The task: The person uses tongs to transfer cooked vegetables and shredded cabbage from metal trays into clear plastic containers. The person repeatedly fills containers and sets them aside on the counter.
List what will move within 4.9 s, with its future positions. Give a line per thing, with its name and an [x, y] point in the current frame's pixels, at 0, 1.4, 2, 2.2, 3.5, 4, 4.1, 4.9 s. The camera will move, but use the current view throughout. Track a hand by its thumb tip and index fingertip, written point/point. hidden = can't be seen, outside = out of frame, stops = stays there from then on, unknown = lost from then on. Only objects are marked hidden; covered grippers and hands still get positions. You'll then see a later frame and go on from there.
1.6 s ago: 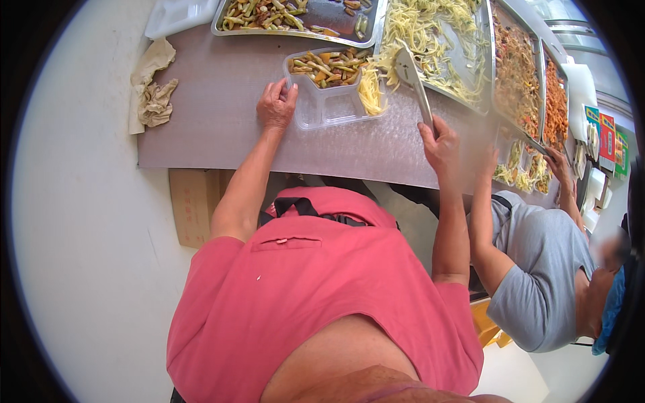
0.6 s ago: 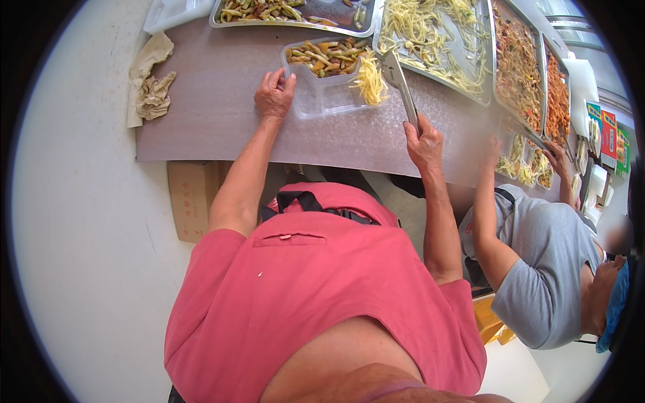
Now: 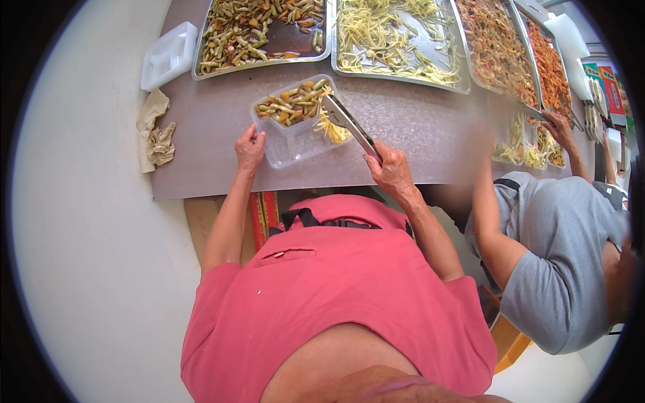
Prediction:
metal serving tongs: [350, 125] [374, 89] [378, 88] [380, 87] [401, 91] [361, 107] [354, 108] [337, 38]
clear plastic compartment container: [301, 121] [447, 122] stops
clear plastic compartment container: hidden hidden hidden hidden [180, 52] [185, 57] [184, 57] [225, 120]
left hand: [264, 131]/[258, 123] [236, 121]/[227, 115] [236, 123]/[228, 117] [237, 122]/[229, 116] [239, 96]/[230, 92] [208, 67]/[205, 56] [207, 68]/[205, 57] [267, 135]/[267, 118]
right hand: [369, 156]/[376, 153] [376, 124]/[386, 120] [380, 124]/[390, 118] [382, 123]/[392, 119] [394, 127]/[400, 118] [352, 143]/[361, 133] [344, 145]/[354, 134] [342, 59]/[351, 73]

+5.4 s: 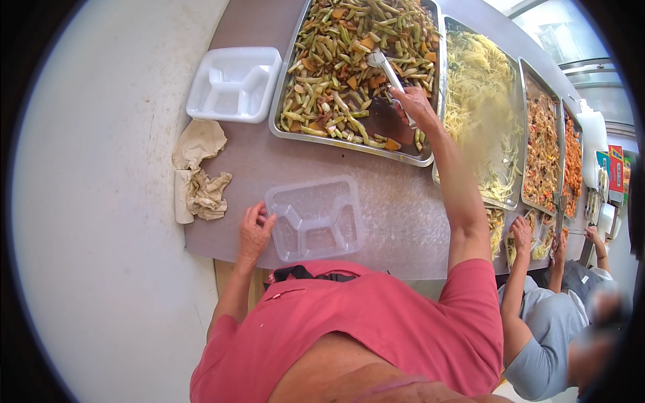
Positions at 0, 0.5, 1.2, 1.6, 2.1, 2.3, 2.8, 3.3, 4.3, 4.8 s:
metal serving tongs: [391, 81] [378, 114] [353, 161] [359, 161] [372, 116] [347, 99] [360, 122] [342, 160] [339, 171] [371, 164]
clear plastic compartment container: [313, 219] [323, 177] stops
portion of cooked green and orange vegetables: hidden [363, 93] [344, 140] stops
left hand: [272, 213]/[266, 203] [284, 156]/[279, 152] [285, 157]/[280, 150] [285, 157]/[281, 151] stops
right hand: [393, 89]/[397, 103] [385, 132]/[392, 147] [395, 170]/[395, 154] [394, 182]/[399, 167] [383, 130]/[394, 146] [354, 113]/[365, 126] [377, 149]/[384, 157] [374, 184]/[380, 167] [366, 198]/[373, 190] [391, 194]/[399, 187]

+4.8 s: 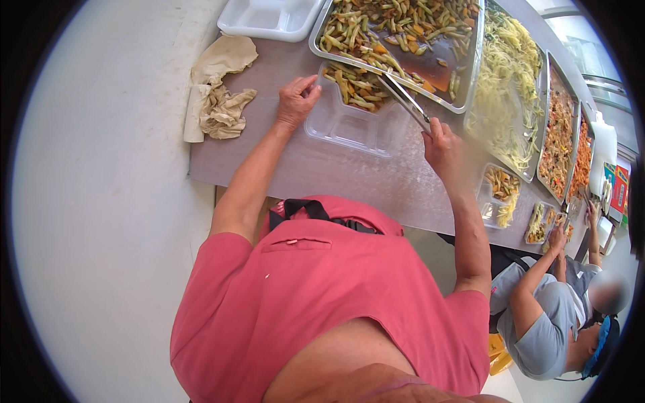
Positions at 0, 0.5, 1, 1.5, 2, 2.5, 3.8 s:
metal serving tongs: [407, 102] [395, 100] [382, 120] [409, 115] [402, 127] [514, 134] [502, 124]
clear plastic compartment container: [357, 110] [363, 119] [364, 118] [362, 116] [385, 130] [405, 133] [406, 133]
left hand: [319, 88]/[317, 78] [323, 98]/[321, 88] [323, 96]/[321, 86] [323, 94]/[321, 82] [345, 112]/[342, 101] [366, 116]/[361, 105] [366, 118]/[362, 109]
right hand: [423, 135]/[433, 128] [412, 134]/[419, 128] [400, 150]/[408, 144] [417, 150]/[425, 145] [412, 158]/[421, 157] [504, 147]/[504, 155] [494, 141]/[491, 153]

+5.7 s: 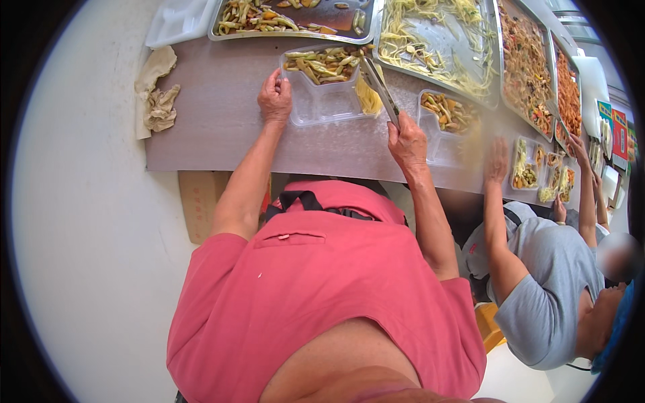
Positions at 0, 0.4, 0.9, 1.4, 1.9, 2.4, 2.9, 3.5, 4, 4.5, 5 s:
metal serving tongs: [380, 91] [393, 102] [390, 99] [413, 48] [419, 75] [423, 61] [426, 48] [408, 107] [389, 107] [395, 118] [395, 107]
clear plastic compartment container: [332, 86] [331, 85] [330, 86] [331, 84] [330, 85] [332, 84] [332, 83] [332, 84] [329, 84] [344, 103] [375, 105]
left hand: [285, 80]/[279, 70] [282, 80]/[278, 71] [280, 81]/[274, 72] [279, 83]/[274, 76] [279, 81]/[274, 74] [282, 82]/[277, 75] [283, 80]/[278, 74] [288, 80]/[282, 74] [288, 82]/[280, 72] [295, 101]/[288, 82] [327, 96]/[325, 77]
right hand: [393, 123]/[401, 122] [401, 133]/[408, 132] [401, 133]/[410, 128] [437, 68]/[438, 66] [436, 108]/[439, 107] [445, 89]/[453, 85] [444, 72]/[451, 72] [418, 140]/[428, 142] [399, 138]/[408, 139] [402, 155]/[409, 151] [398, 146]/[408, 141]

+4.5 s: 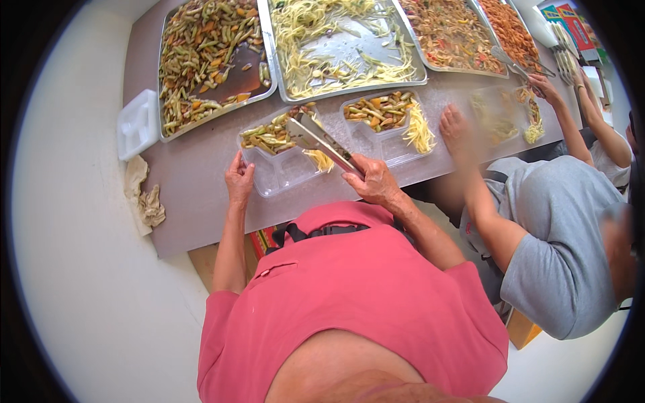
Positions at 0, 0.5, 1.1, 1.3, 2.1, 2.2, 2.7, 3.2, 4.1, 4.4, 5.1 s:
metal serving tongs: [326, 145] [320, 136] [309, 136] [307, 135] [321, 140] [312, 152] [272, 165] [248, 175] [207, 107] [184, 109] [201, 106]
clear plastic compartment container: [287, 151] [314, 140] [316, 148] stops
clear plastic compartment container: hidden hidden hidden hidden [128, 133] [128, 133] [133, 133] [99, 139] [176, 199] [177, 186] [189, 165]
left hand: [252, 165]/[241, 151] [274, 151]/[267, 134] [210, 167]/[198, 163] [209, 168]/[197, 165] [172, 143]/[159, 140] [156, 139]/[144, 135] [151, 138]/[146, 130] [112, 136]/[106, 128] [182, 212]/[174, 207] [182, 200]/[177, 195] [188, 168]/[183, 162]
right hand: [346, 176]/[353, 168] [339, 169]/[349, 160] [324, 167]/[336, 159] [321, 167]/[332, 158] [329, 175]/[333, 161] [319, 182]/[323, 167] [281, 201]/[293, 191] [258, 206]/[262, 192] [216, 112]/[232, 117] [191, 114]/[204, 118] [214, 115]/[224, 121]

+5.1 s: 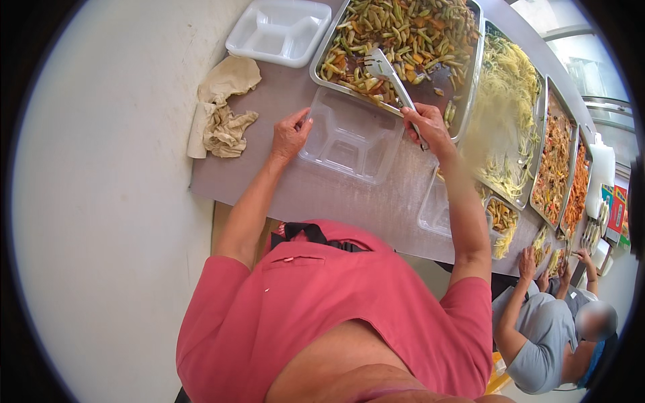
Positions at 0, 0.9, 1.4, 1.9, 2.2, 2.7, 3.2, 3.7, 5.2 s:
metal serving tongs: [395, 87] [393, 122] [395, 68] [374, 53] [390, 81] [376, 120] [379, 131] [381, 124] [349, 112]
crumpled brown paper towel: [228, 132] [228, 132] [228, 132] [228, 132] [228, 132] [228, 132] [228, 132] [228, 132] [271, 99]
portion of cooked green and orange vegetables: [375, 79] [364, 123] [368, 128] stops
left hand: [310, 121]/[308, 110] [310, 127]/[308, 116] [310, 131]/[308, 120] [312, 130]/[310, 118] [313, 130]/[311, 118] [318, 132]/[316, 120] [318, 132]/[317, 120] [325, 127]/[322, 117] [283, 109]/[282, 104]
right hand: [403, 108]/[406, 123] [416, 153]/[425, 137] [400, 80]/[405, 97] [376, 69]/[380, 83] [399, 105]/[404, 119] [413, 140]/[414, 134] [414, 149]/[419, 140] [408, 151]/[417, 141] [381, 128]/[386, 122]

